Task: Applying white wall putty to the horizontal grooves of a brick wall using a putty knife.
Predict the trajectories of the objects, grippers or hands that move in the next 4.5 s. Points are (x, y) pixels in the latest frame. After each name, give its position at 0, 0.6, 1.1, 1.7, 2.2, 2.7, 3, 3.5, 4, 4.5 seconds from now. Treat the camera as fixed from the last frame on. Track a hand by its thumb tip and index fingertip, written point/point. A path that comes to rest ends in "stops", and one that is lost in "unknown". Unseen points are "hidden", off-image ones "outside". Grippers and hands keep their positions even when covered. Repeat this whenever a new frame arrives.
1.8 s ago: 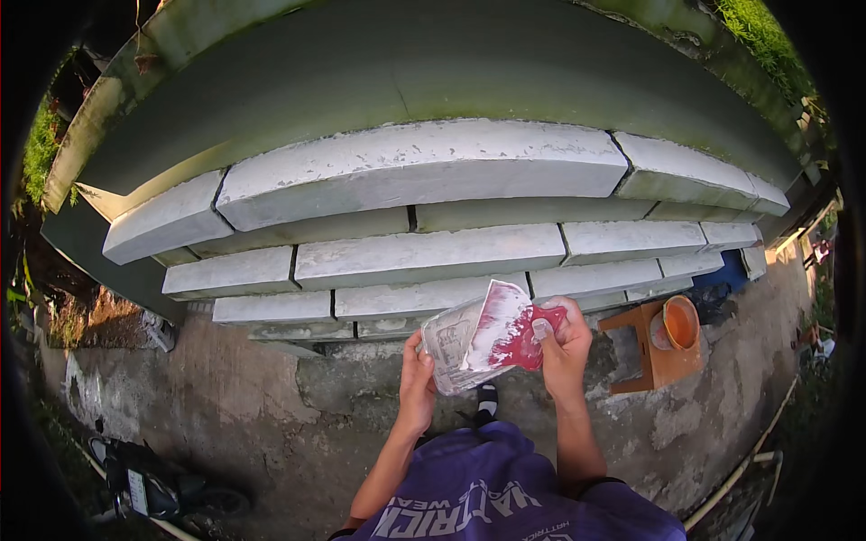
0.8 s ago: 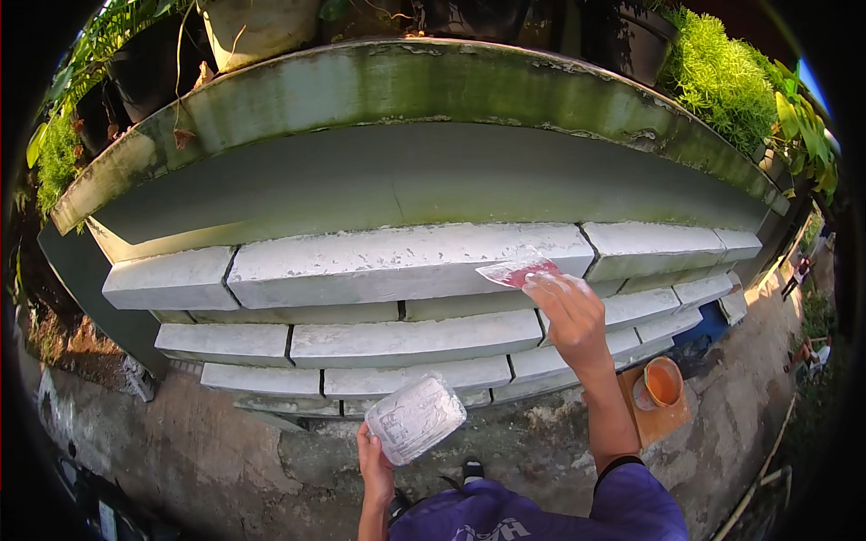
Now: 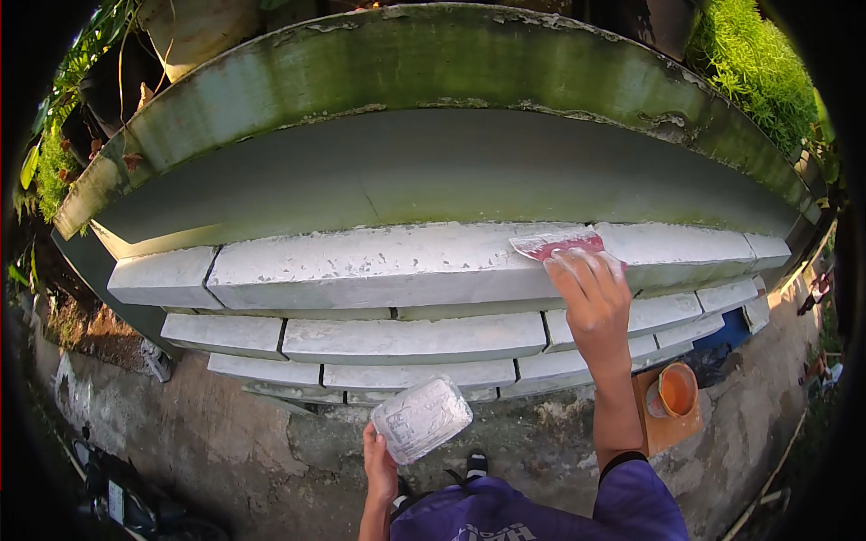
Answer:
red plastic putty knife: (559, 248) (529, 246) (526, 248) (525, 290) (502, 378) (479, 399) (475, 399) (475, 391) (484, 405) (590, 235)
clear plastic putty container: (421, 419) (435, 416) (431, 416) (427, 416) (428, 403) (402, 411) (393, 416) (391, 421) (401, 426) (411, 424)
left hand: (377, 436)/(376, 418) (392, 436)/(391, 419) (389, 435)/(387, 417) (385, 435)/(384, 418) (378, 425)/(386, 410) (350, 428)/(364, 417) (343, 432)/(356, 421) (341, 439)/(361, 428) (351, 443)/(359, 431) (362, 442)/(375, 431)
right hand: (562, 283)/(555, 264) (555, 253)/(546, 247) (561, 247)/(544, 242) (566, 296)/(542, 291) (521, 378)/(512, 371) (501, 405)/(496, 396) (494, 407)/(488, 400) (491, 417)/(480, 412) (504, 408)/(500, 404) (630, 252)/(643, 238)

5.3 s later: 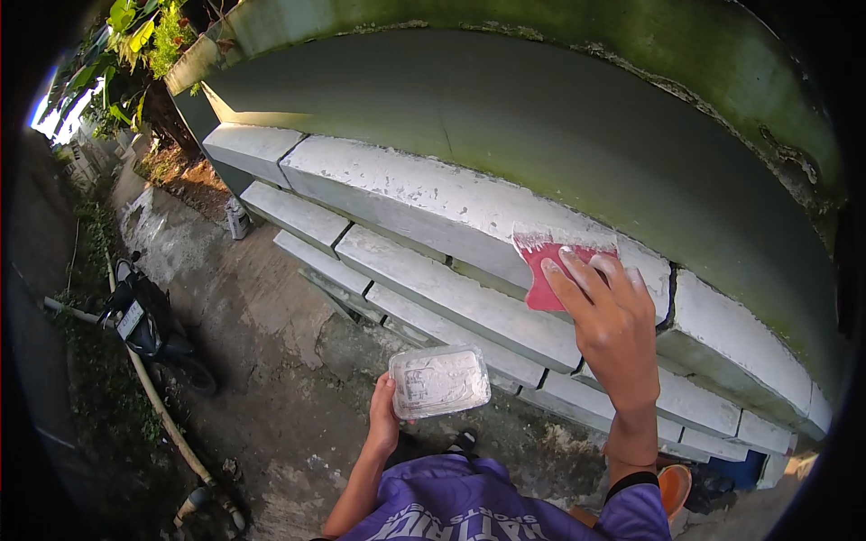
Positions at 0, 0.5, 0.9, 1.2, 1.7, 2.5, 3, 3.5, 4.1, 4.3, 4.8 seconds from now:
red plastic putty knife: (558, 264) (574, 285) (516, 376) (492, 367) (493, 368) (582, 371) (630, 272) (633, 281) (623, 286) (558, 296) (555, 284)
clear plastic putty container: (438, 381) (441, 378) (443, 377) (467, 359) (471, 358) (474, 376) (454, 371) (447, 369) (438, 364) (436, 362) (428, 361)
left hand: (387, 380)/(401, 371) (388, 376)/(403, 368) (401, 368)/(414, 362) (415, 349)/(427, 338) (421, 346)/(431, 330) (423, 353)/(438, 339) (403, 346)/(421, 341) (397, 348)/(413, 337) (387, 342)/(407, 336) (386, 344)/(402, 333) (380, 344)/(395, 333)
right hand: (578, 301)/(557, 267) (600, 320)/(581, 287) (545, 399)/(533, 389) (512, 384)/(511, 367) (510, 387)/(513, 371) (582, 396)/(610, 385) (644, 320)/(649, 293) (647, 338)/(645, 298) (625, 331)/(623, 298) (569, 345)/(564, 308) (560, 326)/(557, 288)

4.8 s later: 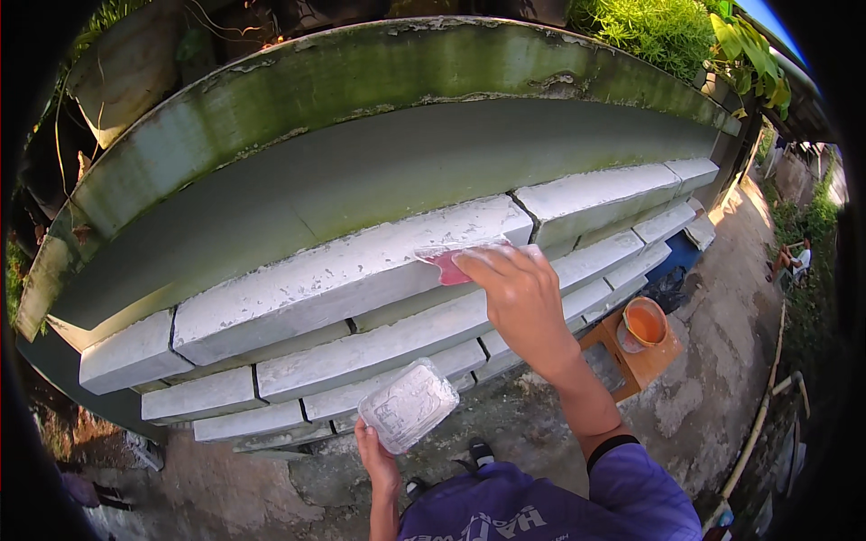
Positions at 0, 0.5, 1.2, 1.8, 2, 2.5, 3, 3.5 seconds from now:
red plastic putty knife: (457, 261) (488, 225) (485, 229) (453, 256) (461, 231) (476, 228) (471, 236) (440, 387)
right hand: (482, 281)/(461, 262) (527, 246)/(495, 226) (508, 254)/(482, 230) (479, 279)/(456, 258) (490, 260)/(467, 238) (495, 251)/(478, 233) (500, 250)/(475, 239) (469, 380)/(458, 378)

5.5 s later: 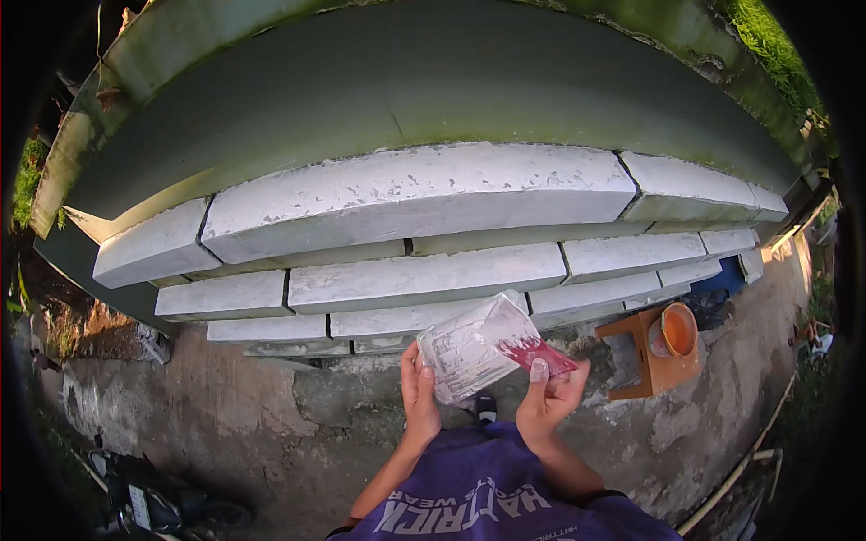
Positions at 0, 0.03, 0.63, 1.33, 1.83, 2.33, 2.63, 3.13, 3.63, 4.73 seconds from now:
red plastic putty knife: (525, 342) (528, 339) (514, 330) (550, 331) (526, 337) (545, 363) (539, 349) (583, 282) (598, 169) (506, 225)
clear plastic putty container: (471, 349) (469, 348) (467, 353) (449, 353) (426, 369) (439, 372) (446, 365) (439, 386) (442, 380) (423, 377)
left hand: (428, 369)/(420, 341) (426, 368)/(418, 342) (438, 376)/(420, 342) (394, 370)/(407, 356) (379, 387)/(380, 362) (390, 380)/(392, 356) (403, 380)/(399, 355) (403, 412)/(391, 391) (406, 407)/(396, 386) (378, 393)/(376, 371)
right hand: (534, 361)/(550, 358) (534, 359)/(550, 357) (511, 353)/(532, 346) (561, 348)/(570, 326) (539, 351)/(543, 330) (559, 374)/(563, 355) (558, 359)/(558, 341) (591, 306)/(605, 274) (609, 203)/(616, 172) (535, 255)/(523, 238)

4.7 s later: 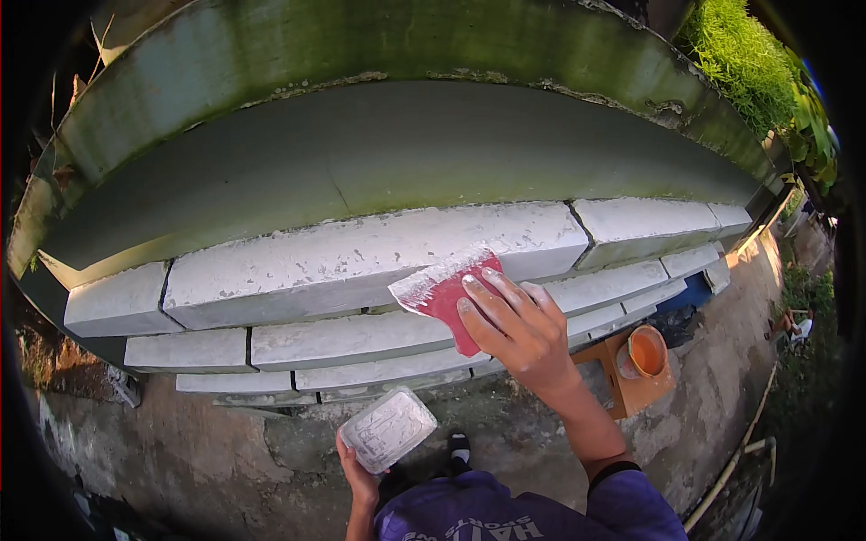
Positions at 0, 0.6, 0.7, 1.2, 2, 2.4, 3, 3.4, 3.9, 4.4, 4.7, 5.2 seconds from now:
red plastic putty knife: (453, 293) (520, 251) (490, 255) (513, 243) (532, 306) (529, 270) (468, 269) (341, 259) (347, 243) (341, 277) (351, 255) (352, 275)
clear plastic putty container: (388, 429) (381, 431) (380, 432) (366, 439) (346, 442) (340, 440) (343, 441) stops
left hand: (346, 447)/(342, 425) (338, 447)/(336, 423) (336, 448)/(335, 423) (320, 451)/(322, 428) (303, 450)/(304, 427) (296, 451)/(298, 427) (298, 451)/(301, 427) (296, 457)/(298, 434) stops
right hand: (484, 319)/(470, 306) (527, 282)/(520, 253) (488, 287)/(486, 260) (507, 292)/(498, 257) (514, 323)/(547, 289) (526, 311)/(546, 277) (474, 312)/(483, 275) (395, 289)/(361, 259) (403, 257)/(372, 239) (404, 286)/(366, 268) (412, 273)/(371, 251) (383, 302)/(361, 279)

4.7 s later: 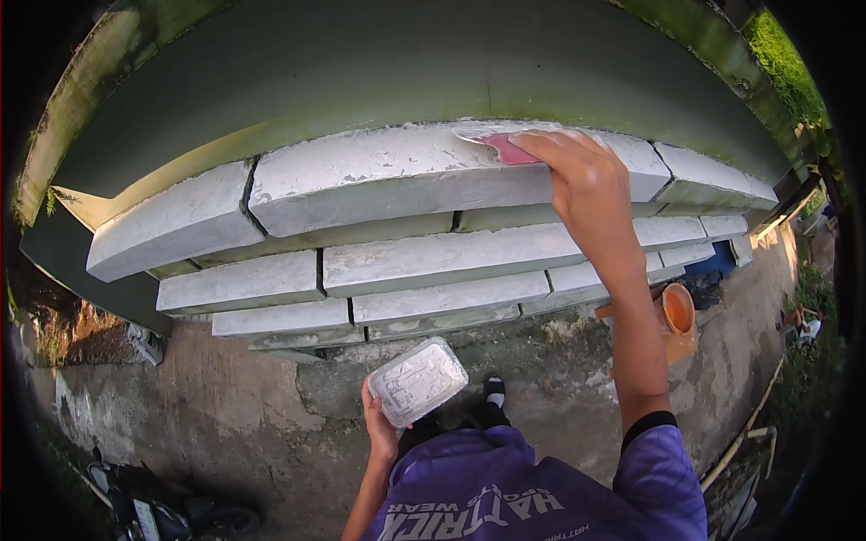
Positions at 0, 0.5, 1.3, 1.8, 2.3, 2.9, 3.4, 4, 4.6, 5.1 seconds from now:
red plastic putty knife: (507, 146) (505, 166) (639, 205) (626, 184) (578, 180) (573, 185) (545, 173) (464, 181) (591, 146) (644, 164)
clear plastic putty container: (418, 381) (416, 378) (405, 375) (424, 366) (430, 368) (426, 366) (423, 366) (416, 374) (401, 379) (421, 373)
left hand: (373, 398)/(370, 373) (370, 393)/(367, 370) (361, 391)/(357, 367) (382, 384)/(374, 361) (388, 385)/(381, 364) (382, 385)/(378, 364) (382, 386)/(376, 363) (374, 393)/(369, 370) (360, 400)/(355, 377) (377, 389)/(373, 367)
right hand: (564, 169)/(534, 143) (532, 195)/(517, 169) (648, 227)/(655, 213) (638, 193)/(638, 187) (596, 200)/(597, 196) (607, 214)/(585, 185) (558, 206)/(548, 178) (494, 213)/(474, 178) (587, 191)/(584, 158) (636, 203)/(638, 172)

